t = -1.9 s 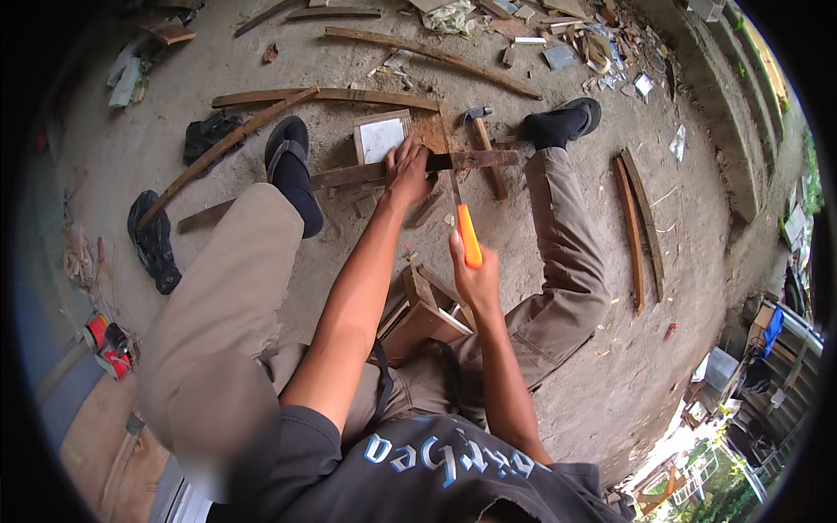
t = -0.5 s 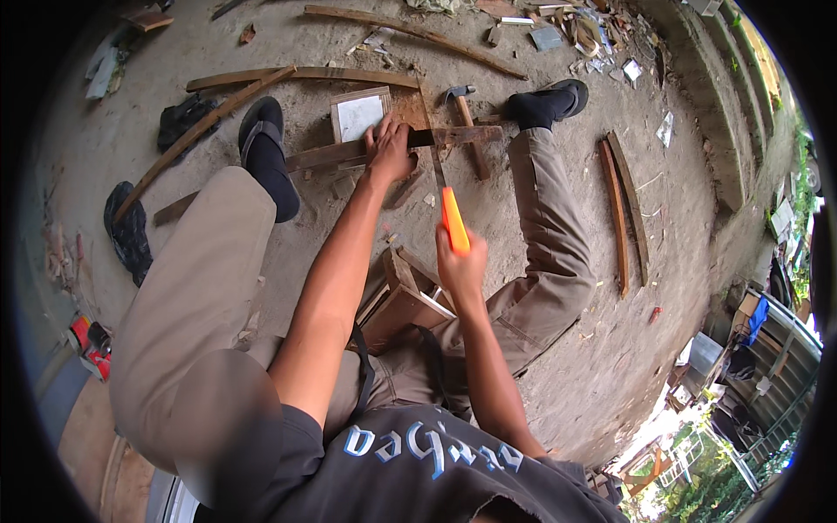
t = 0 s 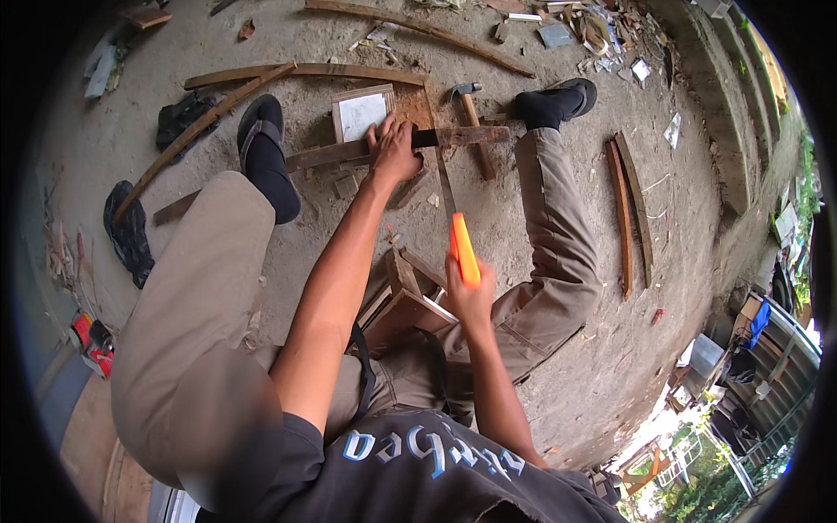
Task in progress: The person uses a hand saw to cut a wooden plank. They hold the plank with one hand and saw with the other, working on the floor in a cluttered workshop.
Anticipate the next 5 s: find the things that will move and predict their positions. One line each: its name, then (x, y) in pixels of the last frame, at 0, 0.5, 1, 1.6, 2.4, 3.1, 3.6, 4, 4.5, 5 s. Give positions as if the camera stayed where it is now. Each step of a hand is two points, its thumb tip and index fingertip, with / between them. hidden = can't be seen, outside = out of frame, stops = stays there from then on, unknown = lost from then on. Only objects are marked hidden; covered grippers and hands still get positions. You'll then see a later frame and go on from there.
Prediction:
hand saw with orange handle: (455, 212) (454, 243) (456, 266) (453, 207) (446, 163) (452, 233) (457, 221) (449, 184) (454, 188) (465, 234)
left hand: (416, 155)/(408, 126) (414, 159)/(408, 128) (417, 157)/(411, 124) (418, 157)/(410, 126) (413, 150)/(406, 108) (411, 156)/(408, 121) (415, 151)/(407, 114) (417, 152)/(409, 116) stops
right hand: (447, 260)/(450, 265) (443, 280)/(444, 284) (446, 305)/(446, 310) (444, 246)/(445, 256) (437, 204)/(444, 220) (440, 276)/(446, 288) (448, 267)/(453, 280) (439, 222)/(446, 235) (445, 226)/(450, 238) (457, 278)/(460, 285)

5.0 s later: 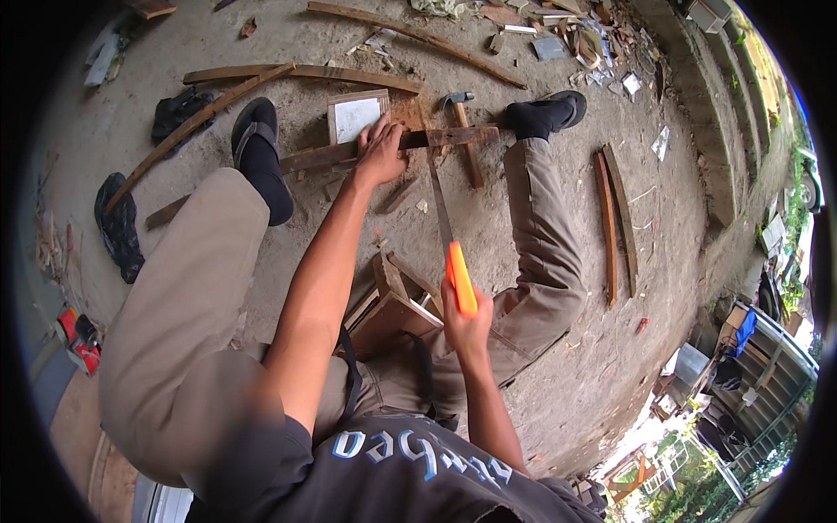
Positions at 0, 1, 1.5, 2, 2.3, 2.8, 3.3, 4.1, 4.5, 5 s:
hand saw with orange handle: (452, 239) (448, 260) (438, 255) (440, 241) (443, 199) (446, 235) (449, 267) (434, 159) (442, 236) (447, 268)
right hand: (444, 283)/(446, 290) (438, 294)/(441, 300) (422, 290)/(428, 294) (426, 285)/(433, 293) (434, 239)/(439, 251) (435, 274)/(438, 286) (438, 302)/(441, 311) (426, 195)/(431, 206) (430, 267)/(432, 274) (436, 306)/(438, 312)

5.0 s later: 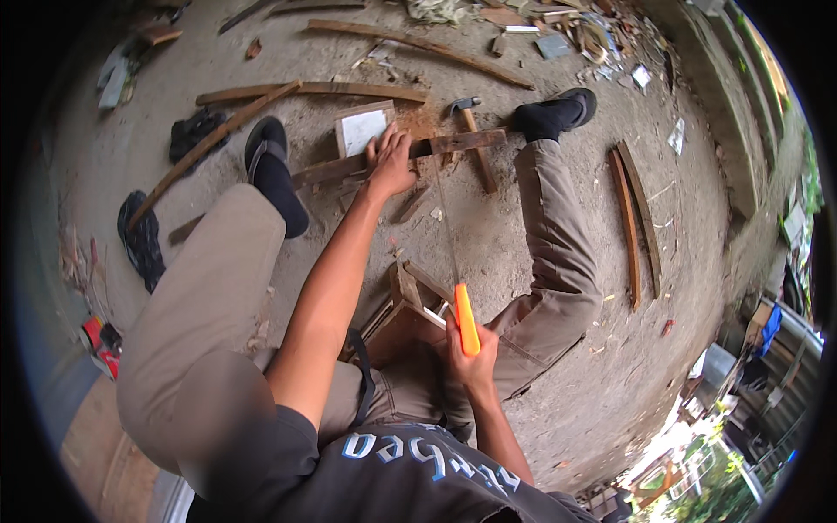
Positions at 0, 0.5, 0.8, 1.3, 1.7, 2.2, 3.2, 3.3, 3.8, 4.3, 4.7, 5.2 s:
hand saw with orange handle: (458, 276) (469, 285) (444, 190) (442, 186) (457, 256) (458, 274) (451, 225) (456, 253) (464, 265) (453, 214) (440, 183) (443, 174)
right hand: (447, 314)/(450, 320) (461, 325)/(462, 330) (435, 230)/(445, 247) (435, 227)/(442, 243) (447, 289)/(453, 297) (447, 311)/(452, 320) (442, 269)/(451, 280) (445, 286)/(453, 297) (457, 306)/(460, 318) (445, 259)/(452, 269) (434, 213)/(441, 229) (436, 216)/(440, 223)

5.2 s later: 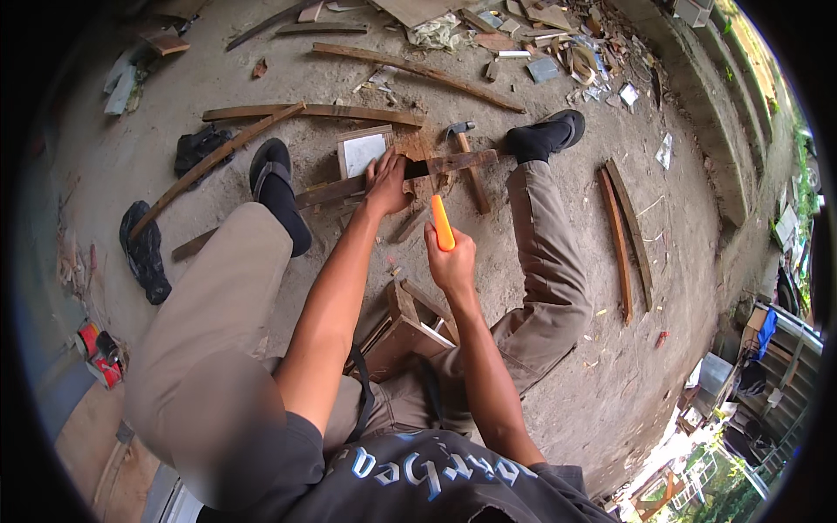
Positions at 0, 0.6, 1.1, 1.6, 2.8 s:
hand saw with orange handle: (435, 197) (440, 217) (434, 202) (441, 222) (452, 220)
left hand: (408, 196)/(402, 160) (407, 195)/(403, 162) (409, 196)/(402, 160) (409, 196)/(400, 160) (409, 177)/(403, 164)
right hand: (429, 237)/(434, 244) (435, 255)/(442, 268) (432, 244)/(437, 253) (439, 266)/(444, 278) (457, 258)/(470, 273)

